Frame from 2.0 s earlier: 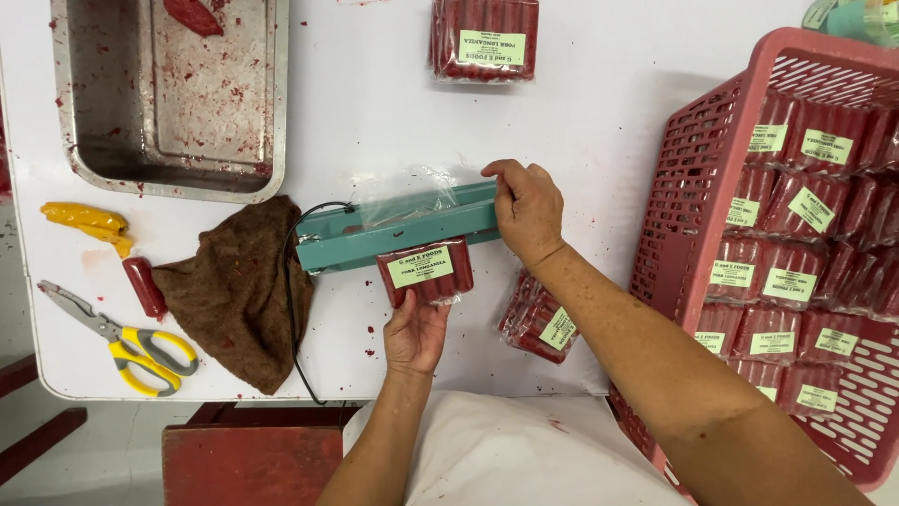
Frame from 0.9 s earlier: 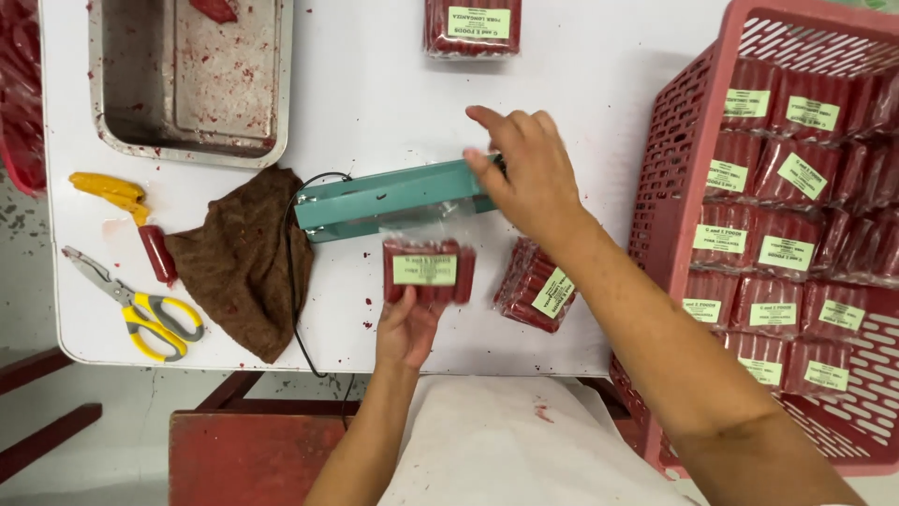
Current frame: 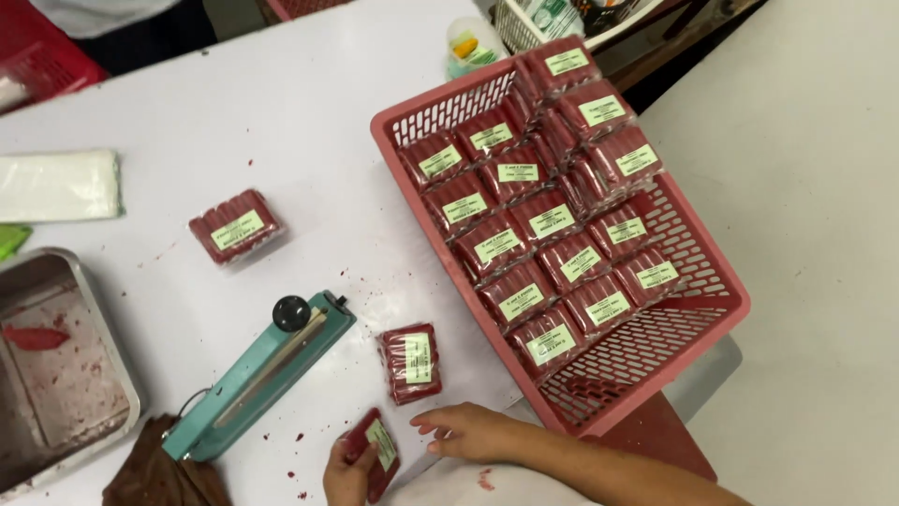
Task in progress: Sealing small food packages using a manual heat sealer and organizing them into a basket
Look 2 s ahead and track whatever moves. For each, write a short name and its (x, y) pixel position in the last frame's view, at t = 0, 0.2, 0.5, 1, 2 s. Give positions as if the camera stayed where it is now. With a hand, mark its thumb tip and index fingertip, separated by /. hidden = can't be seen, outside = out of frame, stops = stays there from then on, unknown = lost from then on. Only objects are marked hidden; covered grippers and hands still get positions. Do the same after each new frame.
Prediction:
labeled pack of red sausages: (374, 453) (379, 430) (381, 431) hidden hidden
left hand: (374, 443)/(362, 434) (377, 436)/(343, 417) (367, 437)/(340, 412) (497, 401)/(469, 323) (464, 383)/(431, 318)
right hand: (430, 446)/(411, 421) (467, 394)/(450, 373) (470, 395)/(451, 367) (416, 432)/(408, 410) (414, 434)/(381, 403)

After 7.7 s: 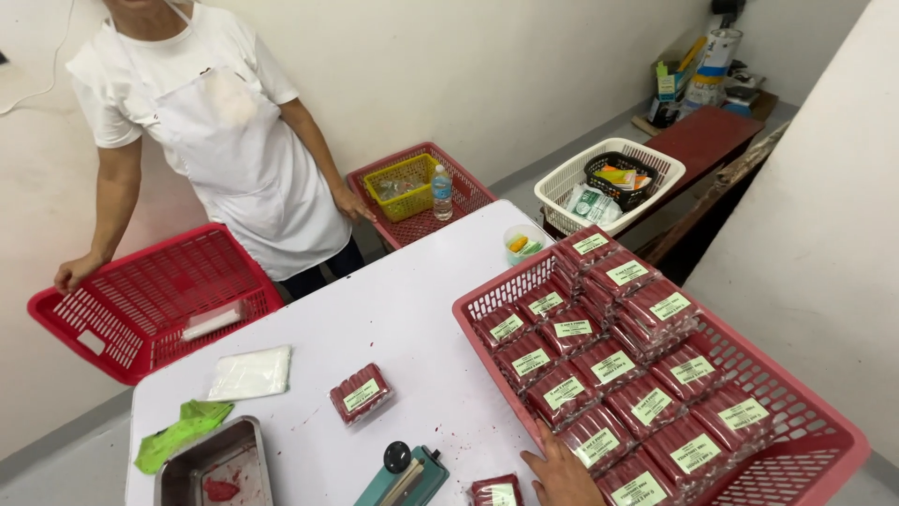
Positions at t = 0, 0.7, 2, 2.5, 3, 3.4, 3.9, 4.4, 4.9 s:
teal heat sealer: (400, 485) (400, 485) (400, 485) (400, 485) (400, 485) outside outside outside outside
labeled pack of red sausages: (496, 493) (496, 493) outside outside outside outside outside outside outside
right hand: (538, 485)/(524, 455) (546, 482)/(530, 452) outside outside/(441, 503) outside/(445, 499) (392, 479)/(380, 459) (366, 470)/(362, 470) (402, 451)/(392, 456) (406, 451)/(396, 458)

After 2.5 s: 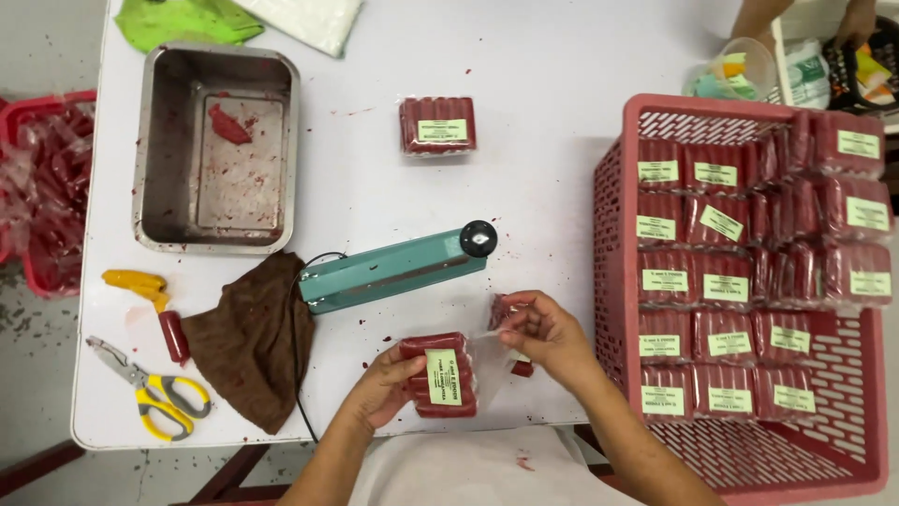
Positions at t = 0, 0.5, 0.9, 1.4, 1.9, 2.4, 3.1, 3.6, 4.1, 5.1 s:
labeled pack of red sausages: (440, 375) (423, 355) (428, 350) (411, 300) (409, 297) (408, 297) (406, 296) (409, 298) (398, 291) (447, 387)
left hand: (425, 359)/(437, 343) (411, 345)/(415, 330) (424, 341)/(425, 327) (404, 324)/(403, 314) (404, 326)/(403, 314) (406, 326)/(406, 314) (410, 328)/(407, 316) (413, 333)/(408, 323) (401, 323)/(401, 311) (455, 376)/(444, 360)
right hand: (504, 335)/(503, 304) (488, 346)/(492, 293) (462, 250)/(460, 222) (440, 223)/(434, 220) (464, 217)/(451, 216) (467, 219)/(453, 219) (468, 219)/(453, 220) (468, 218)/(454, 221) (465, 215)/(453, 218) (461, 399)/(465, 360)

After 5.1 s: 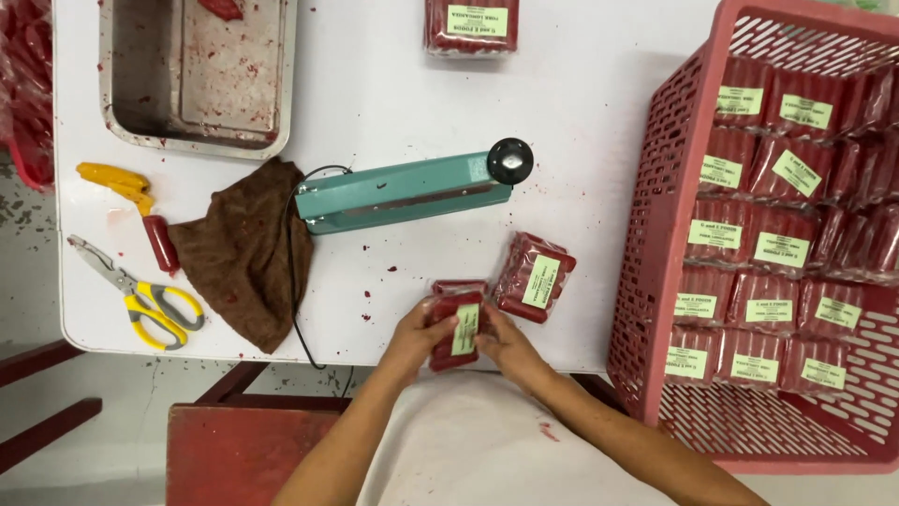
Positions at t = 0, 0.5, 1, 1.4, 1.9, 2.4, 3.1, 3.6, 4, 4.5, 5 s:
labeled pack of red sausages: (461, 292) (461, 292) (461, 292) (468, 309) hidden hidden hidden hidden hidden hidden hidden
labeled pack of red sausages: (457, 330) (414, 295) (414, 295) (426, 298) (472, 311) (460, 313) stops
labeled pack of red sausages: (535, 277) (535, 277) (540, 273) (538, 274) (538, 274) (544, 251) (462, 326) (451, 325) (455, 237) (439, 239) (437, 243)
left hand: (463, 315)/(452, 296) (274, 270)/(213, 257) (363, 281)/(320, 243) (449, 323)/(404, 267) (487, 304)/(461, 263) (544, 260)/(518, 217) (447, 306)/(464, 286) (440, 310)/(452, 295) (430, 241)/(434, 229) (421, 256)/(421, 242) (421, 263)/(419, 251)
right hand: (467, 340)/(475, 299) (557, 304)/(574, 277) (545, 277)/(591, 259) (473, 344)/(473, 307) (545, 329)/(552, 311) (547, 264)/(576, 239) (515, 262)/(508, 248) (530, 270)/(531, 244) (462, 155)/(463, 138) (489, 138)/(476, 137) (493, 139)/(477, 135)

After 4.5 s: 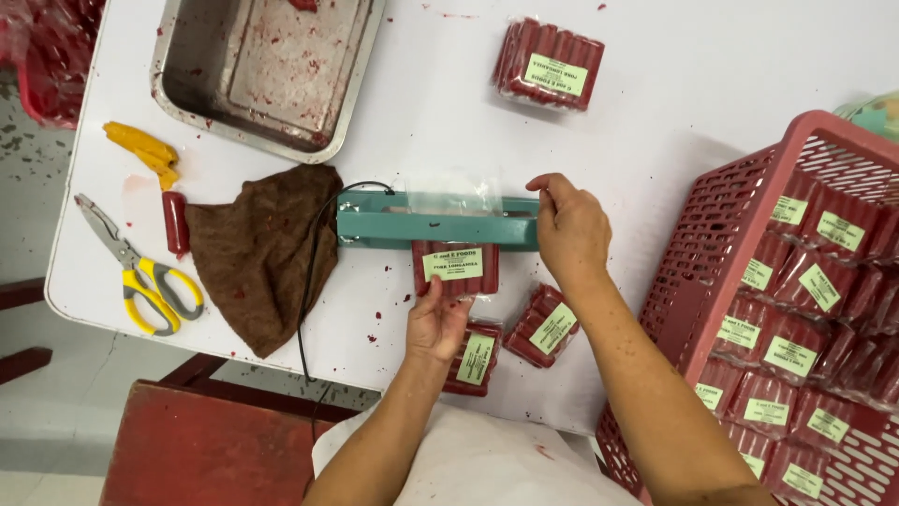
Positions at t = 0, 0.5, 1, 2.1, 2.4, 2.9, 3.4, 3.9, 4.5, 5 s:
labeled pack of red sausages: (455, 267) (453, 269) (452, 267) (454, 273) (459, 363) (483, 366) (499, 370) (498, 363) stops
labeled pack of red sausages: (545, 326) (545, 326) (545, 326) (545, 326) (545, 326) (545, 326) (553, 325) (551, 325) (551, 325) (567, 318)
left hand: (437, 283)/(438, 267) (435, 290)/(433, 276) (436, 285)/(436, 271) (438, 289)/(437, 273) (435, 352)/(434, 326) (494, 355)/(460, 317) (485, 324)/(453, 284) (388, 282)/(350, 249) (442, 319)/(430, 287) (568, 328)/(561, 283)
right hand: (547, 195)/(533, 191) (545, 193)/(530, 185) (545, 192)/(530, 186) (540, 187)/(535, 181) (502, 323)/(496, 283) (488, 402)/(493, 374) (548, 327)/(598, 315) (565, 230)/(546, 197) (590, 305)/(602, 265) (557, 329)/(581, 321)

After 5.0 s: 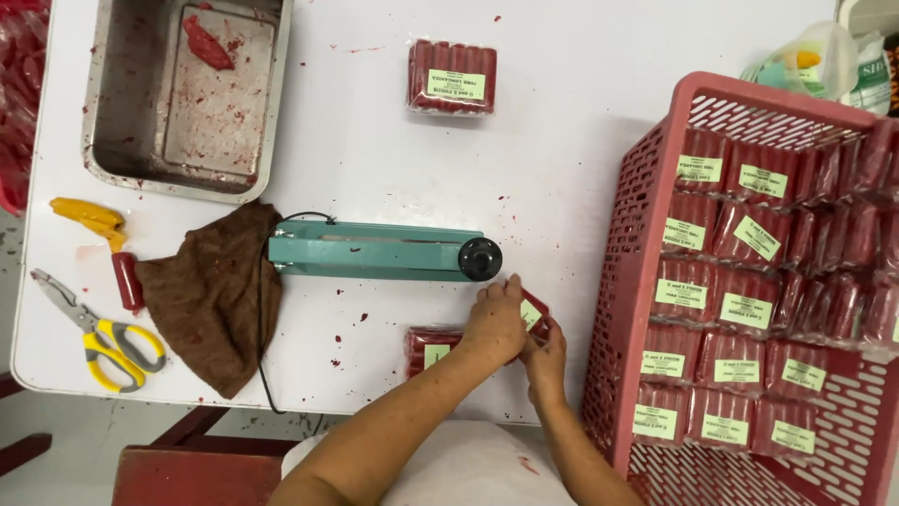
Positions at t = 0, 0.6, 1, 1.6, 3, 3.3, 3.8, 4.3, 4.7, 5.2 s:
labeled pack of red sausages: (525, 313) (497, 401) (429, 386) (417, 379) (427, 406) (409, 404) (402, 382) (398, 284) (397, 289) (397, 293)
left hand: (523, 322)/(510, 280) (494, 376)/(519, 332) (412, 374)/(432, 348) (391, 369)/(404, 345) (398, 397)/(410, 364) (386, 390)/(391, 363) (385, 364)/(388, 345) (375, 296)/(372, 288) (372, 305)/(369, 297) (372, 304)/(365, 297)
right hand: (517, 326)/(544, 315) (561, 360)/(533, 320) (544, 316)/(546, 267) (499, 362)/(509, 325) (483, 401)/(488, 384) (498, 387)/(510, 381) (506, 278)/(515, 241) (436, 242)/(427, 227) (466, 228)/(454, 223) (472, 224)/(459, 217)

